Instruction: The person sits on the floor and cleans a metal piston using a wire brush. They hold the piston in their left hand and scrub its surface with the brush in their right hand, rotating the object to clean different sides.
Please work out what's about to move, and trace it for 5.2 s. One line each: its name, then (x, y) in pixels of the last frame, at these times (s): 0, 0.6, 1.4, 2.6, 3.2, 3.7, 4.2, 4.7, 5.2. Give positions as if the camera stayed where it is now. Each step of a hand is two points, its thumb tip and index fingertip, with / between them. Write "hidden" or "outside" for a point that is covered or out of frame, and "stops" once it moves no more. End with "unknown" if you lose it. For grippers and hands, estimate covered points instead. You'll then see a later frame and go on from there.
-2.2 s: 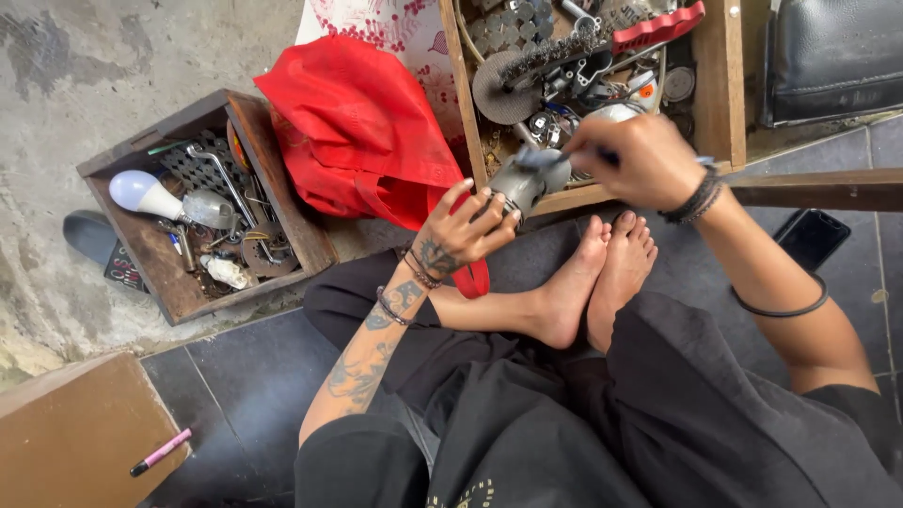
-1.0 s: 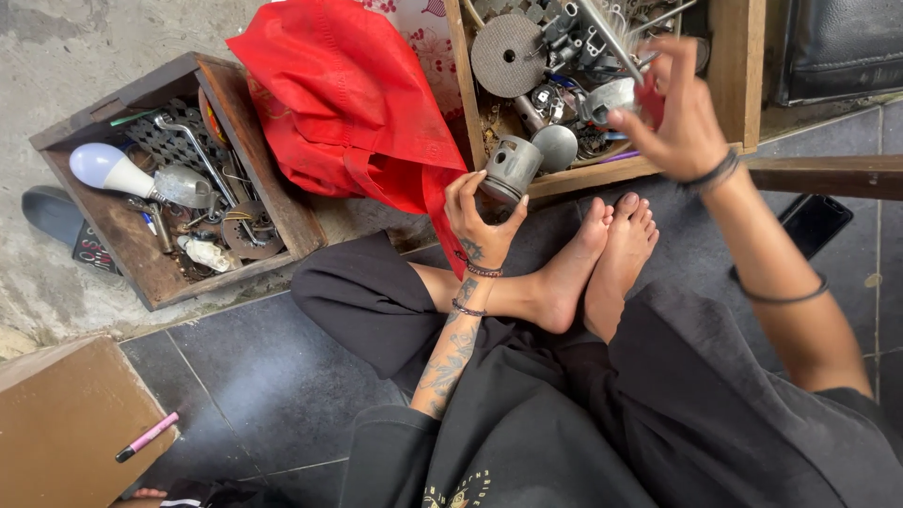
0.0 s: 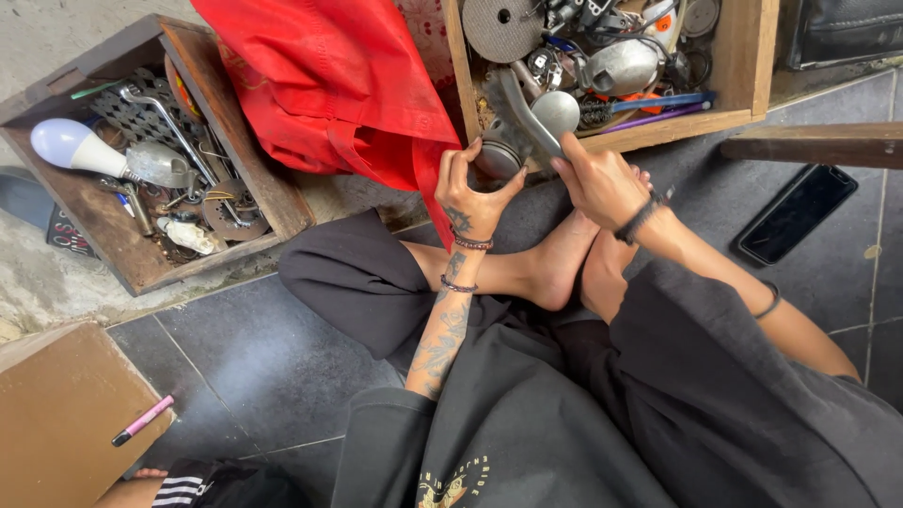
red-handled wire brush: (547, 141) (554, 143) (550, 117) (550, 118) (556, 124) (545, 145) (568, 121) (554, 142) (548, 156)
right hand: (556, 161)/(569, 159) (565, 167)/(572, 157) (557, 135)/(567, 124) (557, 139)/(571, 136) (553, 148)/(561, 143) (541, 167)/(552, 154) (563, 141)/(569, 147) (553, 163)/(564, 158) (548, 171)/(562, 163)

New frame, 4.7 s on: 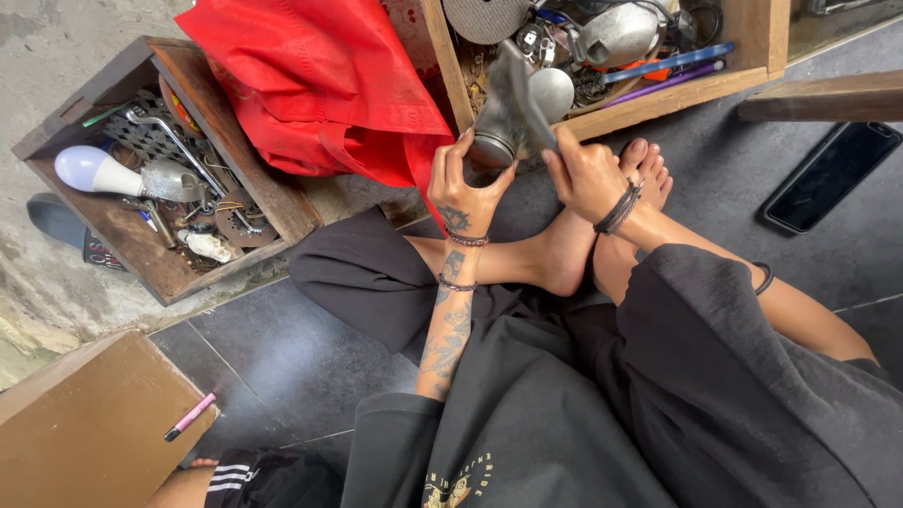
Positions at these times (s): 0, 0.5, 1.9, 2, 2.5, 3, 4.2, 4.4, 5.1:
red-handled wire brush: (540, 131) (534, 146) (542, 127) (522, 109) (502, 97) (511, 119) (537, 116) (529, 119) (560, 126)
right hand: (545, 151)/(557, 144) (540, 161)/(555, 150) (554, 144)/(561, 131) (540, 131)/(548, 117) (519, 118)/(530, 106) (537, 133)/(540, 115) (552, 134)/(559, 123) (548, 133)/(560, 123) (574, 147)/(589, 130)

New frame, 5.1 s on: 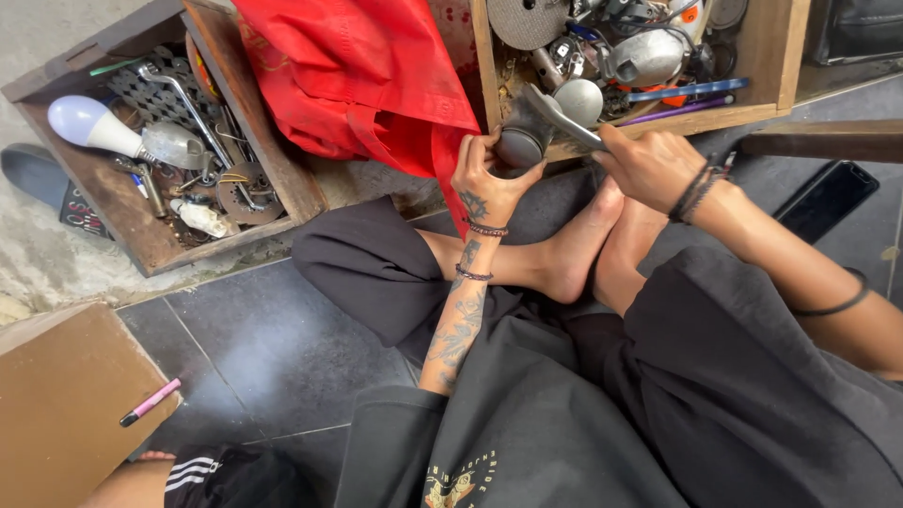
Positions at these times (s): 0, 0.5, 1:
red-handled wire brush: (587, 137) (524, 90) (581, 125)
right hand: (598, 159)/(614, 144) (534, 110)/(542, 99) (595, 141)/(609, 130)

